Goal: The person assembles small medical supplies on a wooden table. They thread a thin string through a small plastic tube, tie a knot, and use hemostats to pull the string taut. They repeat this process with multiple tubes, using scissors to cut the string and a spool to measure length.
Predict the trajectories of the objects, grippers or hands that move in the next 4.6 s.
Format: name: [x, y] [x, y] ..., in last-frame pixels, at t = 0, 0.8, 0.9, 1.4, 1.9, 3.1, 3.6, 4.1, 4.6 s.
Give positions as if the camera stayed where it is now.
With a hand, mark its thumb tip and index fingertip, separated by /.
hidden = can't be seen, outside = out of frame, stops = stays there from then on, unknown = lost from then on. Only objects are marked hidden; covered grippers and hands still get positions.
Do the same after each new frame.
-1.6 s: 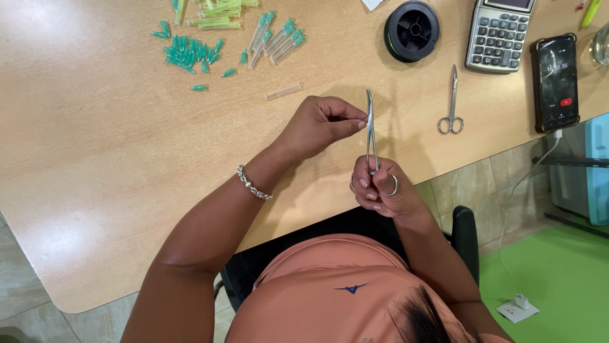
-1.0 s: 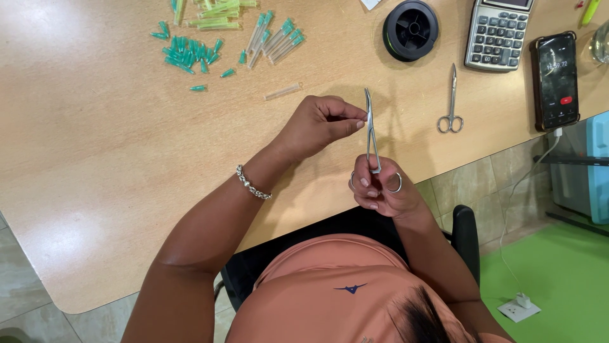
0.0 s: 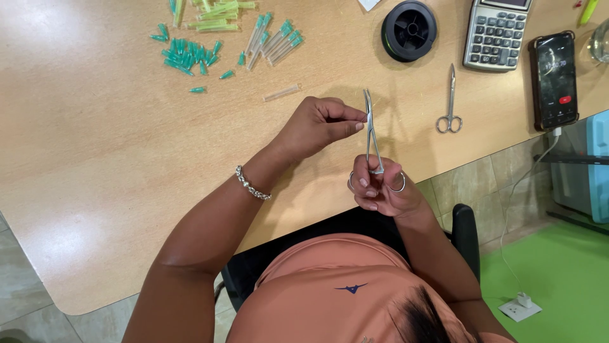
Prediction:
steel hemostat clamp: [372, 143] [380, 148] [387, 167] [343, 168] [341, 158] stops
thin string with small yellowish piece: hidden [373, 116] [372, 117] [366, 120] [344, 99] [349, 90] [338, 84] [342, 76] [320, 84]
left hand: [365, 128]/[369, 116] [365, 127]/[371, 112] [360, 126]/[368, 108] [354, 114]/[357, 101] [341, 96]/[339, 89] [343, 89]/[342, 87] [325, 80]/[331, 66] [334, 85]/[337, 63] [317, 64]/[317, 41]
right hand: [400, 165]/[365, 183] [398, 189]/[357, 180] [364, 219]/[362, 184] [365, 207]/[365, 154] [342, 150]/[348, 142] [344, 61]/[348, 61] [330, 68]/[333, 66] [340, 65]/[340, 64] [321, 87]/[322, 87]

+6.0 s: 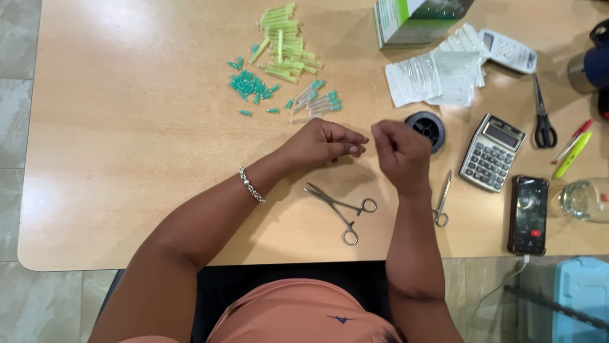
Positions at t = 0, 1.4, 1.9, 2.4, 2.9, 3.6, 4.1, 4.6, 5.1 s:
thin string with small yellowish piece: [369, 139] [359, 133] [363, 133] [367, 133] [356, 132] [351, 132] [348, 132] [357, 130] [357, 131]
left hand: [356, 151]/[364, 140] [350, 137]/[359, 127] [350, 141]/[360, 133] [350, 146]/[359, 136] [352, 139]/[358, 126] [350, 131]/[354, 118] [349, 126]/[349, 114] [353, 137]/[356, 123] [354, 140]/[358, 127]
right hand: [375, 127]/[373, 129] [360, 134]/[361, 138] [369, 130]/[372, 131] [375, 127]/[376, 130] [357, 134]/[361, 136] [353, 135]/[355, 138] [349, 136]/[351, 134] [360, 129]/[369, 125] [360, 129]/[363, 127]

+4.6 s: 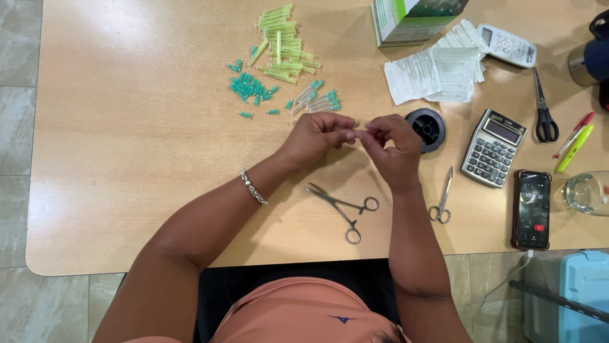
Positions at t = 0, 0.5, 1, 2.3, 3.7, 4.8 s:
thin string with small yellowish piece: [357, 131] [356, 131] [355, 130] [352, 127] [355, 143] [357, 133]
left hand: [352, 137]/[355, 123] [354, 140]/[358, 127] [351, 136]/[355, 125] [348, 132]/[353, 123] [350, 149]/[353, 122] [351, 133]/[354, 131]
right hand: [359, 130]/[368, 125] [359, 129]/[362, 128] [359, 126]/[360, 127] [359, 125]/[358, 125] [357, 139]/[356, 138] [360, 125]/[359, 126]

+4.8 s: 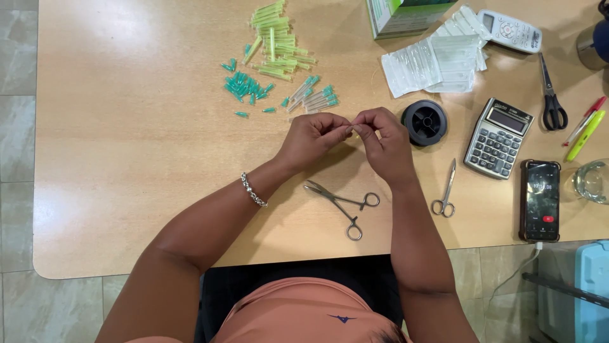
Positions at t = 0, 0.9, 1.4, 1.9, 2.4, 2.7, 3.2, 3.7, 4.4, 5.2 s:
thin string with small yellowish piece: [353, 130] [353, 137] [351, 132] [346, 126] [346, 131] [345, 131] [373, 116] [404, 106] [382, 114] [348, 127]
clear plastic tube: hidden [299, 117] [299, 117] hidden hidden hidden hidden [302, 98] [320, 113] [337, 129]
left hand: [348, 130]/[351, 128] [346, 130]/[348, 134] [343, 127]/[347, 129] [346, 127]/[348, 128] [347, 131]/[346, 131] [345, 134]/[344, 134] [348, 131]/[351, 113] [304, 93]/[308, 87] [307, 115]/[305, 115] [337, 132]/[342, 124]
right hand: [356, 121]/[355, 123] [349, 142]/[344, 111] [344, 137]/[345, 115] [350, 123]/[349, 120] [349, 129]/[349, 127] [348, 128]/[349, 128] [386, 112]/[380, 114] [416, 103]/[409, 104] [389, 109]/[388, 110] [356, 122]/[354, 125]

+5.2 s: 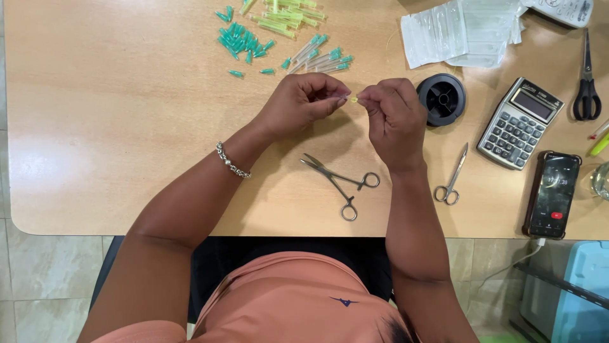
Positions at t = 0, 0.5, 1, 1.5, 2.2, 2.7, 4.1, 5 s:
thin string with small yellowish piece: [354, 99] [356, 98] [350, 100] [349, 101] [350, 101] [348, 103] [355, 111] [354, 115]
left hand: [342, 104]/[348, 95] [346, 105]/[349, 97] [346, 107]/[348, 100] [344, 105]/[347, 101] [347, 102]/[347, 103] [346, 103]/[346, 104] [350, 111]/[349, 111] [353, 118]/[351, 117]
right hand: [363, 93]/[361, 97] [366, 90]/[364, 95] [356, 94]/[356, 98] [355, 94]/[355, 98] [354, 96]/[355, 99] [349, 100]/[350, 99] [354, 118]/[360, 100] [350, 124]/[357, 107]

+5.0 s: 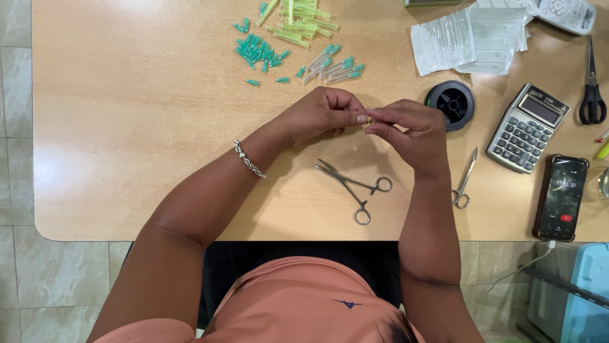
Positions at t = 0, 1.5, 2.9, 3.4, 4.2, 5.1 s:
left hand: [367, 123]/[365, 122] [366, 115]/[370, 113] outside [316, 55]/[318, 46] [325, 55]/[323, 44] [363, 149]/[362, 144]
right hand: [365, 128]/[371, 112] [378, 105]/[385, 100] [390, 98]/[386, 90] [385, 94]/[379, 90] [392, 92]/[391, 89] [391, 136]/[385, 159]

